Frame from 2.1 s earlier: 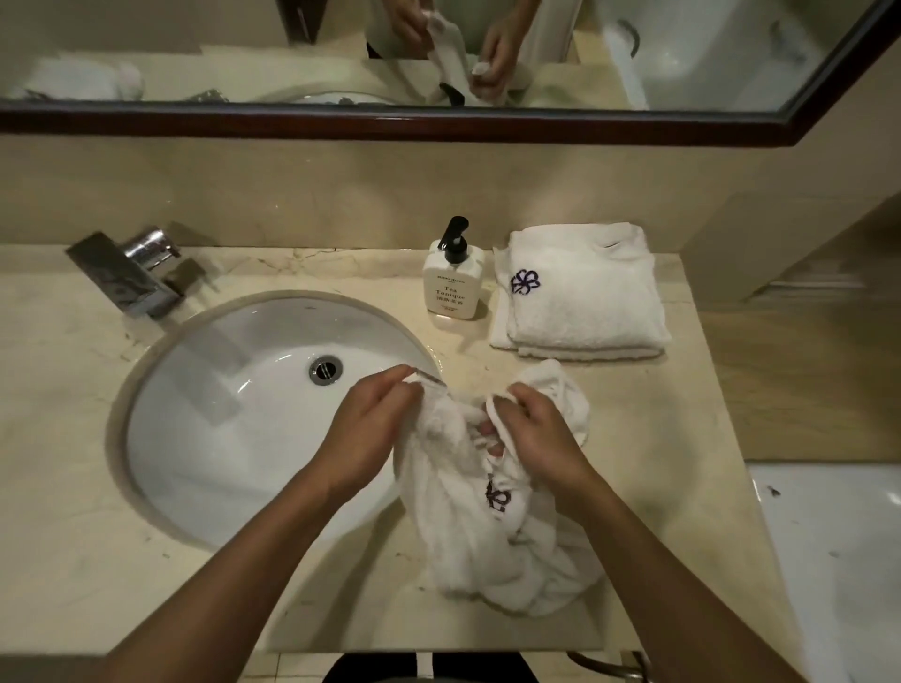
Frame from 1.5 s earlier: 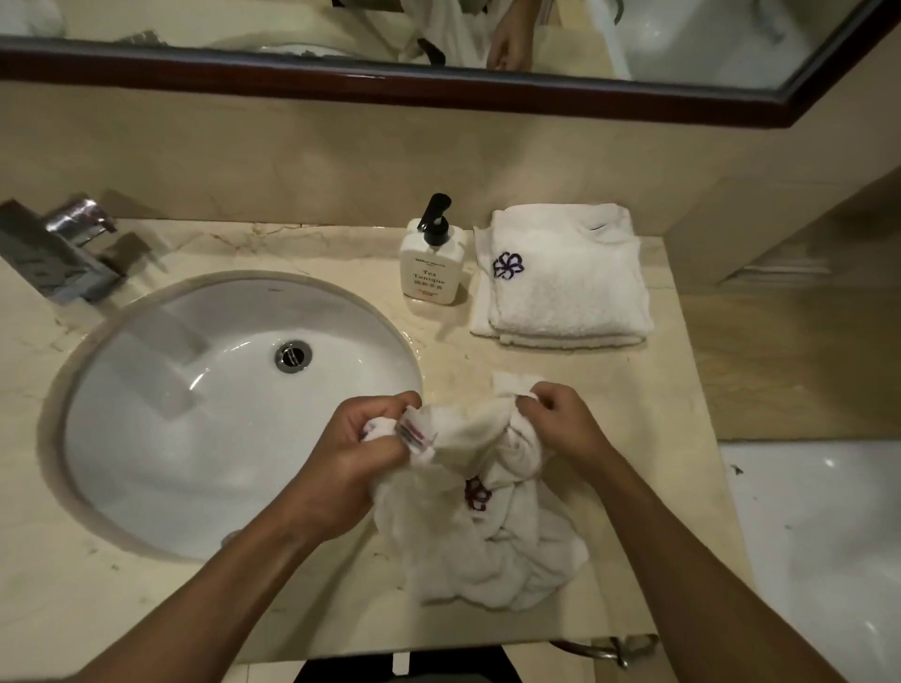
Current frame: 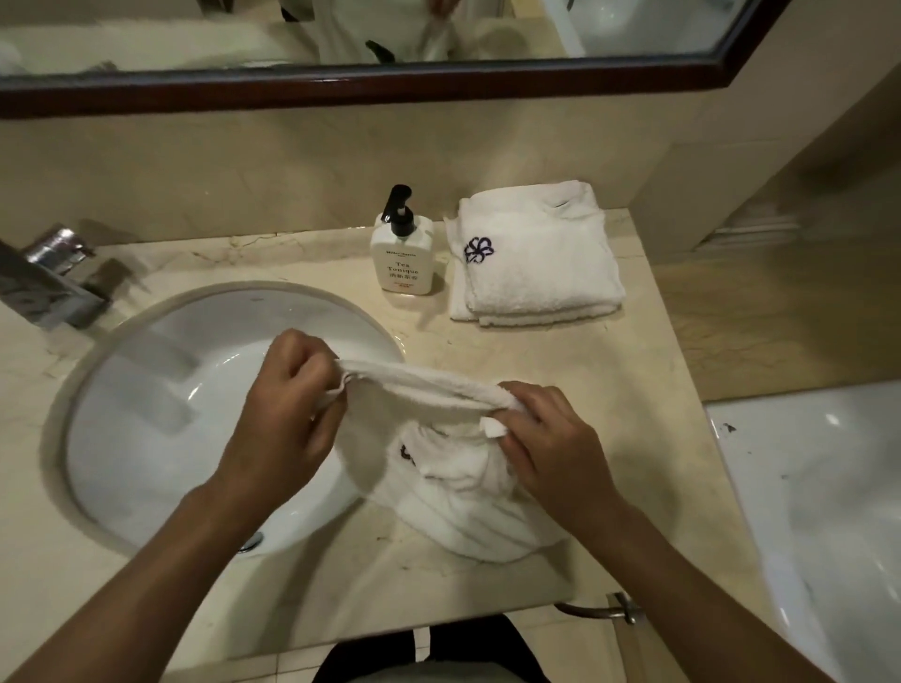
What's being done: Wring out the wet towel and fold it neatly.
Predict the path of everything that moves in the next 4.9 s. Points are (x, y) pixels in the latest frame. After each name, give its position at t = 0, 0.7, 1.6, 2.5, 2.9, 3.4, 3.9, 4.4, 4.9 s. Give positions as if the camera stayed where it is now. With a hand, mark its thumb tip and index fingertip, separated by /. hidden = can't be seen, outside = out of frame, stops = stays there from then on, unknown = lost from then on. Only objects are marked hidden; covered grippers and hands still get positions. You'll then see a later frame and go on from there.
white towel with dark red flower: (443, 458) (437, 463) (470, 457) (433, 459) (441, 459) (458, 490) (472, 499) (481, 495) (480, 482)
left hand: (332, 384)/(328, 392) (370, 403)/(398, 406) (415, 411)/(409, 418) (401, 386)/(387, 394) (336, 358)/(337, 340) (511, 403)/(497, 417) (467, 447)/(477, 448) (503, 432)/(493, 415) (456, 392)/(447, 419)
right hand: (504, 421)/(500, 416) (458, 442)/(450, 441) (531, 373)/(522, 365) (482, 409)/(497, 419) (493, 398)/(506, 396) (497, 415)/(488, 400) (474, 400)/(474, 402) (513, 429)/(519, 404) (521, 475)/(510, 439)

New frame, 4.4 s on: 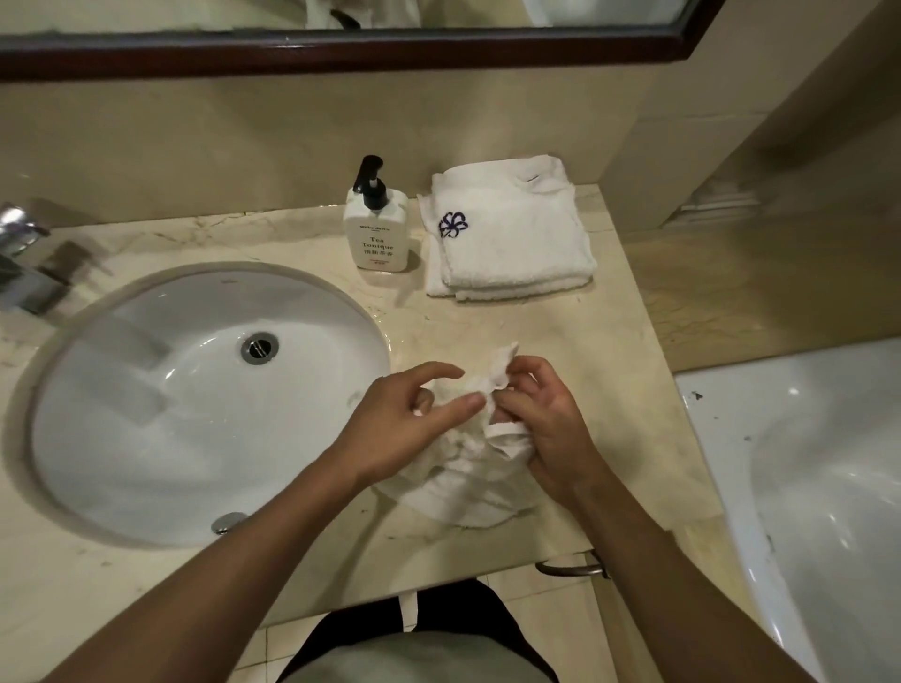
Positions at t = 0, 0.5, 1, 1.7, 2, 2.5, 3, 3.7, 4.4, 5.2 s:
white towel with dark red flower: (462, 458) (460, 447) (465, 455) (423, 383) (383, 357) (384, 335) (461, 243) (452, 355) (434, 272) (392, 273)
left hand: (481, 394)/(471, 381) (434, 361)/(426, 386) (474, 365)/(489, 377) (250, 197)/(260, 232) (149, 229)/(194, 217) (50, 145)/(142, 158) (177, 72)/(163, 75) (630, 248)/(660, 138) (531, 65)/(555, 44) (445, 114)/(470, 74)
right hand: (491, 394)/(496, 369) (500, 438)/(489, 406) (482, 347)/(474, 347) (643, 226)/(595, 231) (638, 310)/(664, 249) (720, 240)/(714, 261) (780, 166)/(770, 206) (576, 32)/(598, 100) (503, 343)/(489, 364) (475, 342)/(476, 346)

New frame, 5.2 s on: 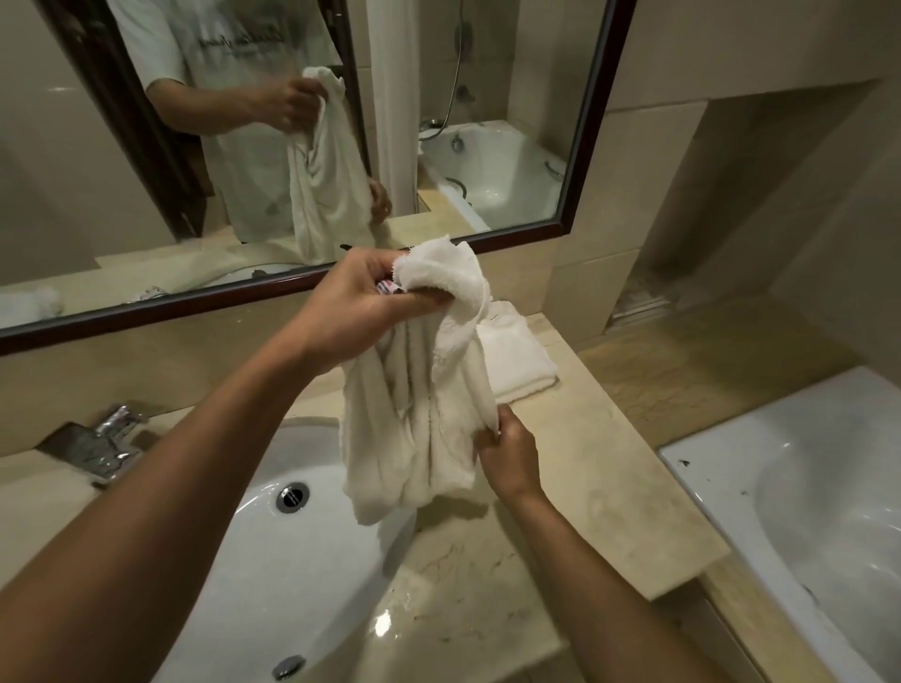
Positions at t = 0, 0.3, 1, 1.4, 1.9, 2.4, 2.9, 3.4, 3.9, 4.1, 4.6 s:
white towel with dark red flower: (420, 387) (417, 395) (418, 410) (468, 419) (463, 363) (475, 360) (472, 462) (446, 386) (460, 408) (475, 414) (482, 401)
left hand: (447, 299)/(453, 281) (430, 300)/(433, 286) (470, 350)/(474, 345) (415, 361)/(411, 313) (303, 327)/(302, 326) (294, 254)/(302, 266) (369, 273)/(361, 235) (447, 291)/(467, 235) (432, 319)/(440, 292) (417, 361)/(426, 359) (395, 356)/(407, 353)
right hand: (480, 434)/(482, 436) (493, 462)/(477, 456) (434, 346)/(439, 297) (552, 309)/(542, 312) (634, 283)/(621, 291) (609, 276)/(599, 274) (504, 404)/(476, 401) (457, 307)/(432, 303) (475, 305)/(457, 297) (461, 328)/(443, 325) (526, 317)/(512, 309)

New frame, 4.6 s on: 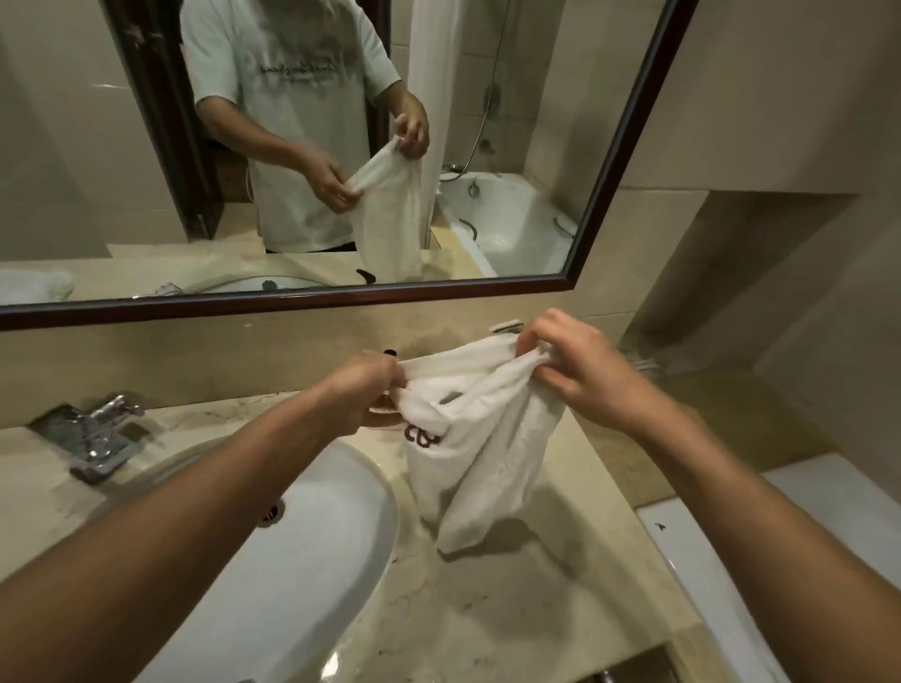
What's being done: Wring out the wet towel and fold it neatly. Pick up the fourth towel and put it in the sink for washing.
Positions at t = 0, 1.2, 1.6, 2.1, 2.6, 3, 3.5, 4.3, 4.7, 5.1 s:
white towel with dark red flower: (479, 437) (480, 398) (503, 443) (482, 534) (473, 532) (476, 525) (498, 389) (481, 382) stops
left hand: (402, 383)/(413, 382) (408, 296)/(427, 296) (446, 394)/(442, 403) (432, 508)/(439, 493) (441, 472)/(411, 450) (439, 462)/(426, 463) (459, 353)/(445, 357) (454, 366)/(431, 357) (414, 420)/(418, 412) (80, 497)/(93, 486)
right hand: (530, 363)/(518, 354) (557, 331)/(542, 324) (561, 448)/(553, 441) (529, 521)/(522, 513) (508, 489)/(542, 479) (512, 486)/(524, 491) (527, 347)/(531, 344) (502, 357)/(520, 339) (444, 410)/(447, 422) (115, 504)/(117, 528)

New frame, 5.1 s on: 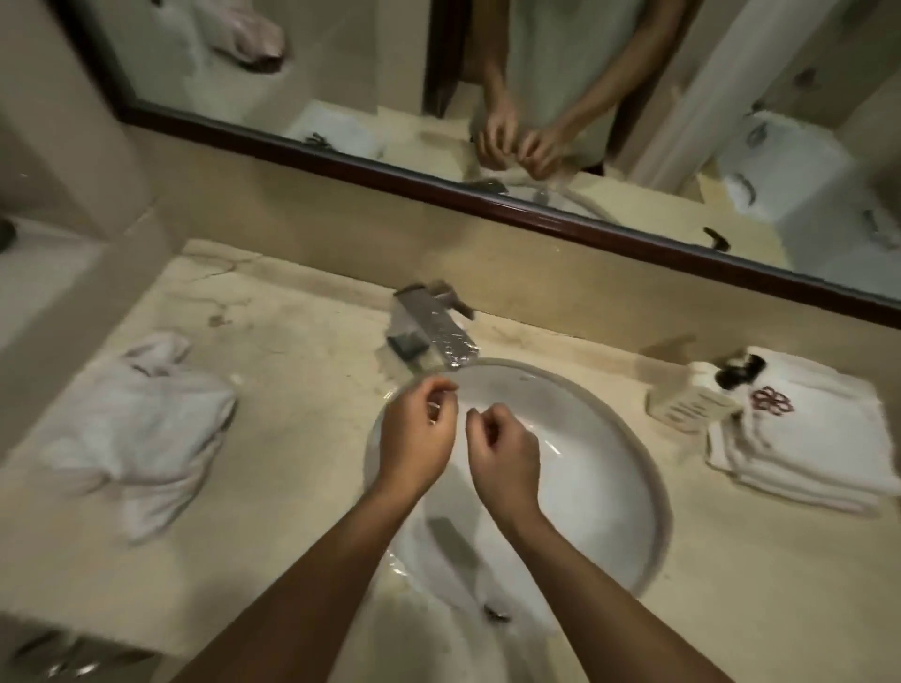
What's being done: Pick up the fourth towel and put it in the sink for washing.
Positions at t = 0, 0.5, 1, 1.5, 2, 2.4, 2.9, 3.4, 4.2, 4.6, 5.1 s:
white towel with dark flower: (148, 430) (148, 430) (196, 416) (437, 461) (486, 491) (499, 460) (623, 472) (696, 439) (689, 447) (600, 462) (503, 474)
left hand: (448, 392)/(459, 387) (141, 436)/(90, 423) (217, 422)/(196, 438) (362, 404)/(385, 410) (453, 438)/(463, 443) (451, 443)/(472, 452) (628, 430)/(614, 431) (726, 389)/(727, 398) (710, 396)/(722, 404) (591, 417)/(599, 427) (459, 459)/(473, 442)
right hand: (474, 413)/(479, 441) (183, 419)/(222, 378) (247, 411)/(277, 414) (500, 405)/(504, 398) (517, 466)/(509, 483) (566, 436)/(549, 442) (719, 424)/(713, 429) (751, 362)/(745, 353) (757, 362)/(751, 349) (621, 467)/(572, 463) (531, 456)/(508, 447)

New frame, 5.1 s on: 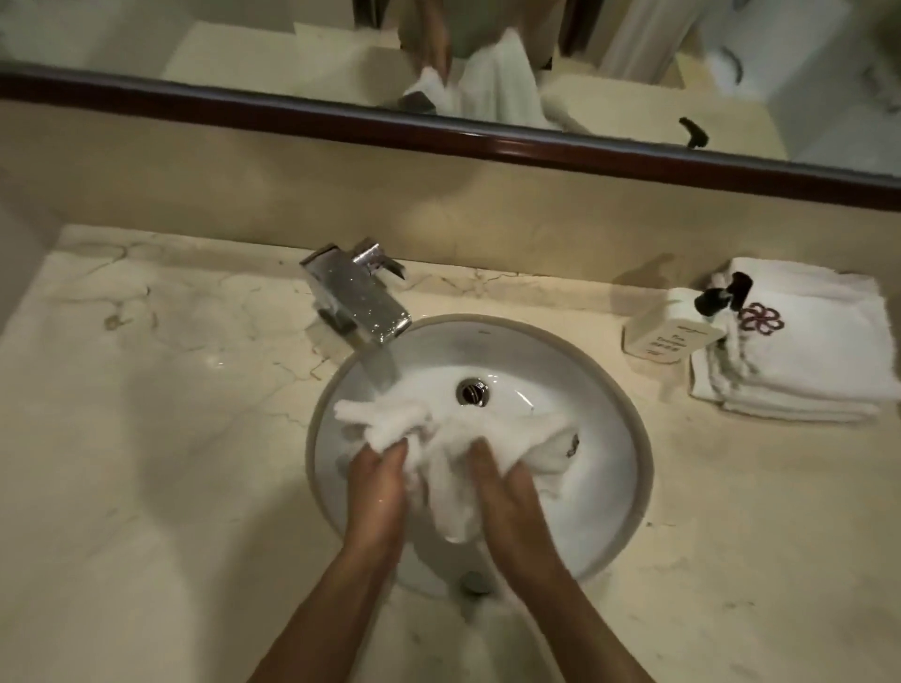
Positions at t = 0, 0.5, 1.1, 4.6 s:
white towel with dark flower: (453, 458) (416, 425) (412, 378) (431, 454)
left hand: (407, 445)/(422, 422) (381, 403)/(399, 413) (355, 360)/(374, 378) (366, 399)/(375, 402)
right hand: (476, 439)/(453, 429) (424, 356)/(413, 399) (396, 258)/(433, 289) (473, 457)/(448, 449)

